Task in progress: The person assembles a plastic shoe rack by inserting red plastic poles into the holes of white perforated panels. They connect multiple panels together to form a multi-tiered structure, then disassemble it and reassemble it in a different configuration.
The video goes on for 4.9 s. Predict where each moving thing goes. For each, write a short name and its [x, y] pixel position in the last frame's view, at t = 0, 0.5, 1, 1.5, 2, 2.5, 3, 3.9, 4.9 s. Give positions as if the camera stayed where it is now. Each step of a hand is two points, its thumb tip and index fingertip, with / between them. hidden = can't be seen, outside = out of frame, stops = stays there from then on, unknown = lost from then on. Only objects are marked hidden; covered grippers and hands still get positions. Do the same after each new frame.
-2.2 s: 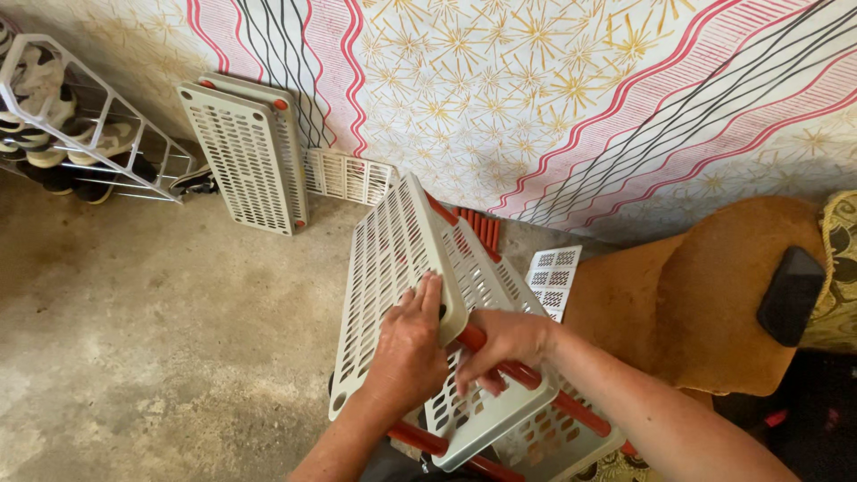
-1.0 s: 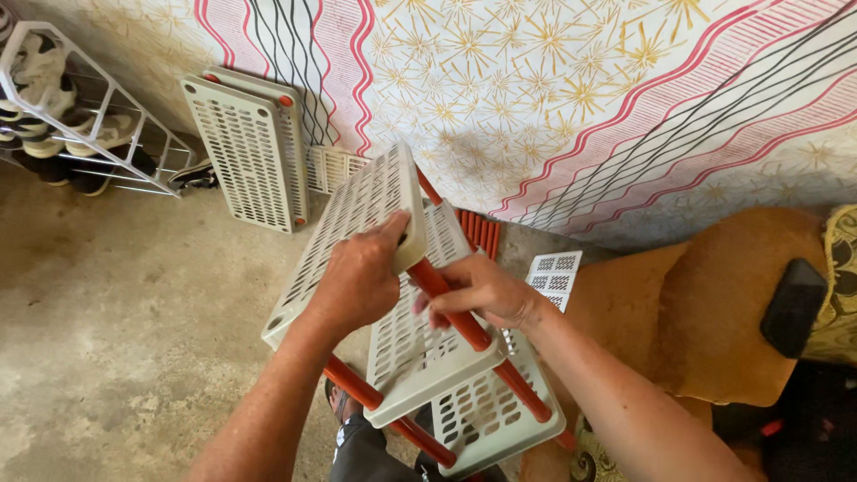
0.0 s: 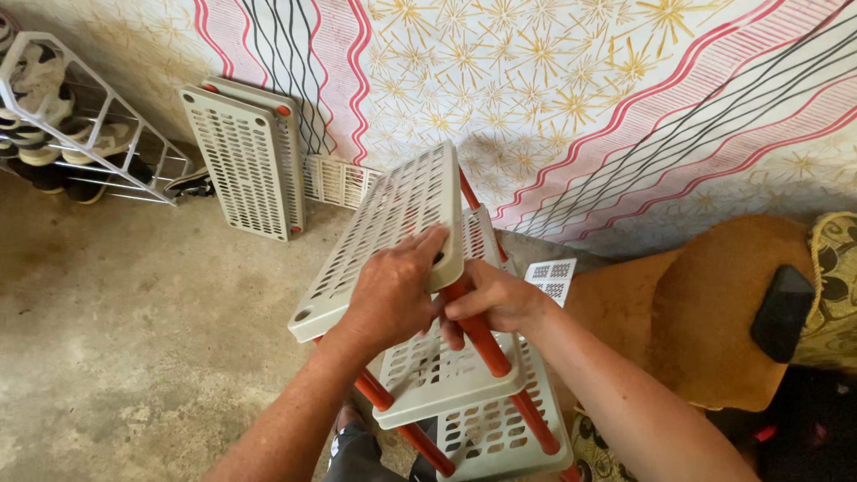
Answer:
white tiered shoe rack with red poles: [428, 321] [425, 311] [406, 322] [413, 319] [418, 320] [416, 319] [409, 320] [408, 317] [422, 309]
left hand: [430, 299]/[442, 233] [419, 271]/[430, 232] [394, 274]/[402, 229] [403, 277]/[412, 234] [426, 298]/[424, 243] [414, 295]/[419, 246] [424, 298]/[418, 242] [406, 290]/[412, 234] [416, 286]/[420, 245]
right hand: [452, 310]/[425, 302] [419, 272]/[425, 264] [445, 290]/[419, 281] [409, 304]/[410, 304] [448, 300]/[424, 294] [413, 309]/[413, 309] [433, 306]/[423, 303] [412, 309]/[410, 300] [416, 293]/[423, 279]

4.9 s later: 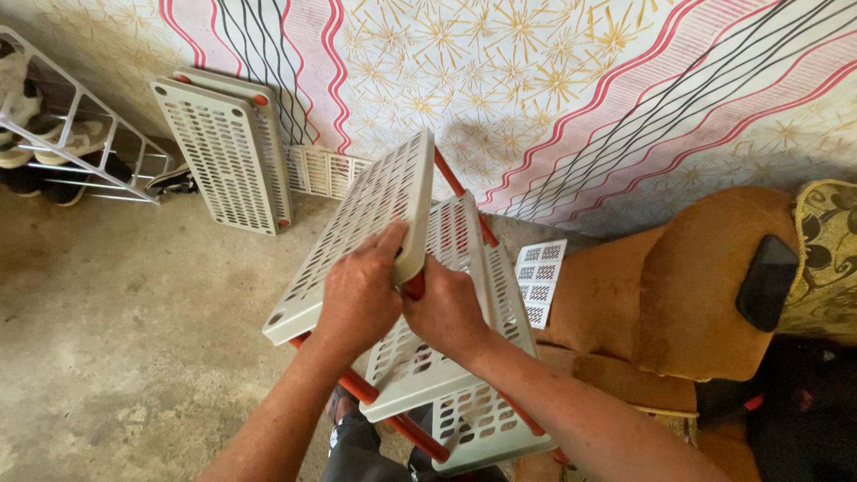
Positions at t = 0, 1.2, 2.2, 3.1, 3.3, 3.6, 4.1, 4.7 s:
white tiered shoe rack with red poles: [408, 301] [402, 317] [398, 310] [397, 312] [387, 319] [396, 315] [404, 302] [404, 303]
left hand: [401, 279]/[404, 237] [403, 288]/[401, 245] [389, 285]/[395, 230] [396, 282]/[391, 227] [383, 283]/[388, 227] [395, 295]/[398, 236] [395, 283]/[391, 229] [401, 283]/[409, 219]
right hand: [402, 285]/[409, 271] [405, 310]/[402, 301] [402, 307]/[403, 303] [401, 286]/[408, 274] [398, 310]/[405, 299] [404, 329]/[394, 324] [396, 286]/[396, 277] [412, 327]/[398, 323]

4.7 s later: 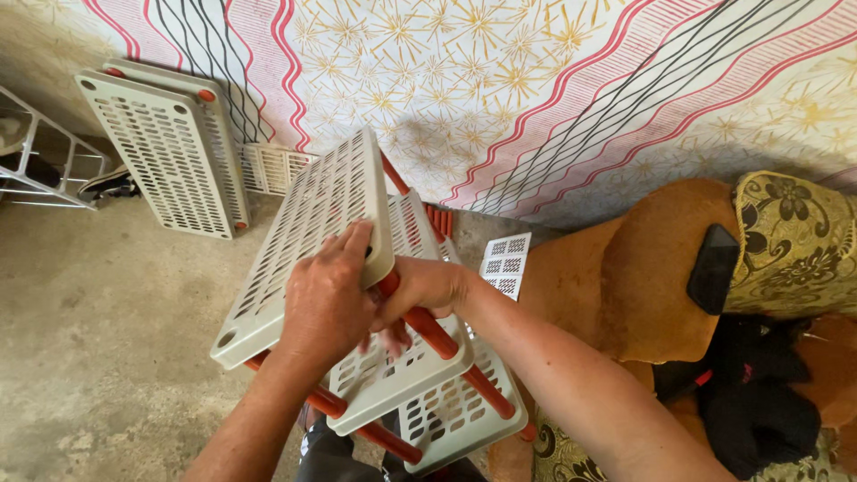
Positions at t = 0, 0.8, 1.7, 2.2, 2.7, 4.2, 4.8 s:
white tiered shoe rack with red poles: [368, 305] [361, 306] [380, 310] [368, 319] [370, 314] [356, 321] [359, 319]
left hand: [364, 286]/[369, 220] [370, 298]/[360, 228] [363, 284]/[366, 230] [364, 287]/[364, 238] [371, 308]/[370, 233] [358, 296]/[349, 241] [352, 302]/[354, 244]
right hand: [377, 329]/[363, 326] [374, 308]/[368, 306] [365, 291]/[370, 287] [397, 291]/[374, 289] [375, 325]/[369, 317] [371, 314]/[376, 304] [361, 331]/[355, 323]

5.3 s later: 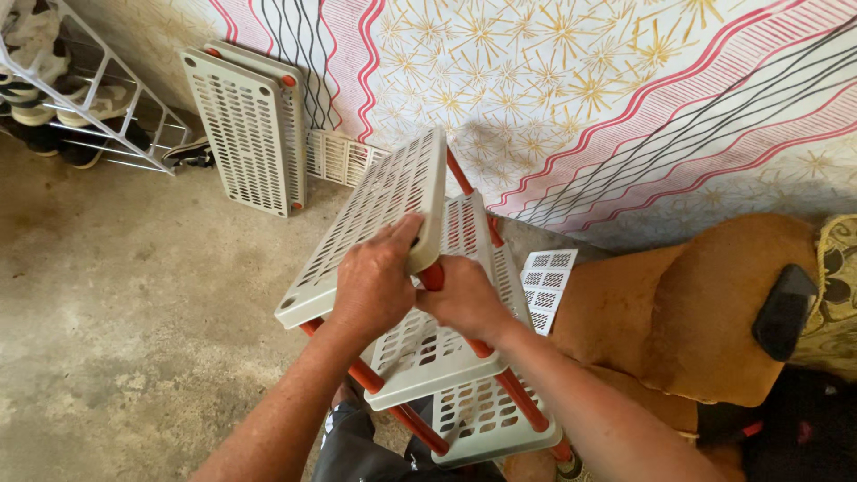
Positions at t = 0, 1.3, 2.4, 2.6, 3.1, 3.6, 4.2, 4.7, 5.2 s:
white tiered shoe rack with red poles: [418, 300] [408, 300] [404, 261] [413, 272] [410, 280] [395, 285] [398, 280] [388, 263] [380, 224]
left hand: [407, 266]/[423, 224] [429, 291]/[431, 212] [439, 302]/[439, 206] [448, 296]/[442, 208] [438, 317]/[433, 200] [438, 277]/[433, 197] [422, 273]/[397, 181] [284, 272]/[306, 280] [350, 258]/[357, 264]
right hand: [418, 296]/[425, 290] [441, 311]/[426, 300] [410, 303]/[411, 298] [423, 300]/[432, 301] [420, 297]/[427, 298] [415, 266]/[420, 257] [418, 269]/[431, 260] [418, 255]/[415, 260] [464, 203]/[463, 218]

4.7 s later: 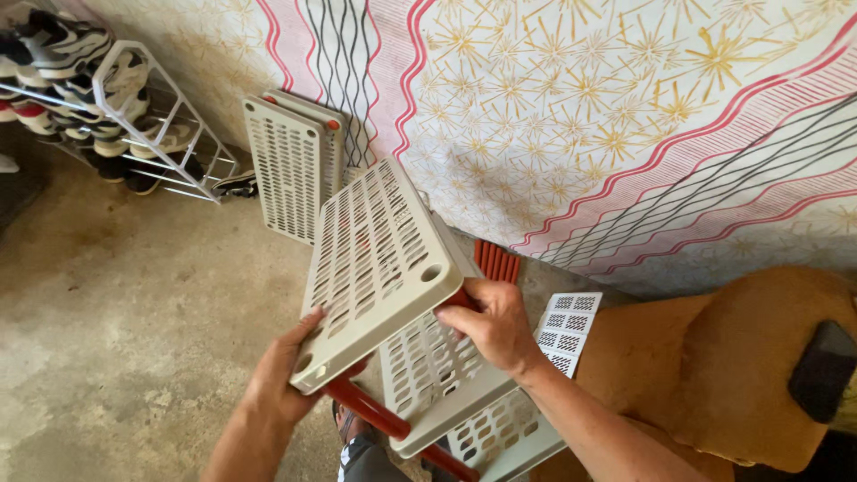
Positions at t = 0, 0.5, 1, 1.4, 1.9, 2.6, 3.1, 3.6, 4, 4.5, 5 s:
white tiered shoe rack with red poles: [415, 315] [407, 277] [357, 280] [354, 282] [392, 287] [406, 277] [406, 277] [408, 287] [413, 288] [406, 290] [405, 294]
left hand: [318, 319]/[336, 326] [378, 307]/[383, 312] [369, 321]/[377, 324] [407, 323]/[410, 326] [466, 342]/[459, 349] [370, 294]/[344, 250] [371, 294]/[347, 251] [372, 296]/[345, 254] [367, 297]/[344, 254] stops
right hand: [445, 310]/[441, 314] [489, 259]/[487, 273] [439, 268]/[440, 273] [436, 251]/[435, 242] [484, 260]/[494, 251] [484, 286]/[516, 268] [484, 284]/[509, 272] [484, 289]/[511, 280] stops

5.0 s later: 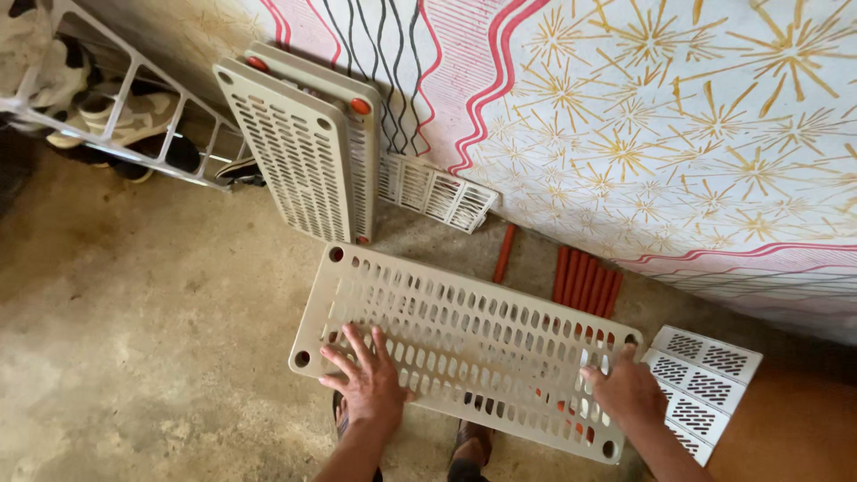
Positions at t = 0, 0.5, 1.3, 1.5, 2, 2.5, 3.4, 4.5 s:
white perforated shelf panel: [289, 154] [289, 154] [289, 154] [289, 154] [289, 154] [293, 140] [246, 128] [468, 333]
left hand: [411, 399]/[371, 327] [407, 391]/[371, 325] [381, 295]/[360, 248] [380, 289]/[360, 243] [382, 287]/[360, 244] [383, 285]/[365, 245] [378, 286]/[360, 245] [274, 336]/[285, 335]
right hand: [586, 371]/[635, 349] [488, 400]/[534, 371] [511, 412]/[552, 379] [517, 387]/[540, 360] [341, 159]/[354, 117] [305, 115]/[307, 77] [285, 177]/[290, 159] [665, 426]/[642, 408]

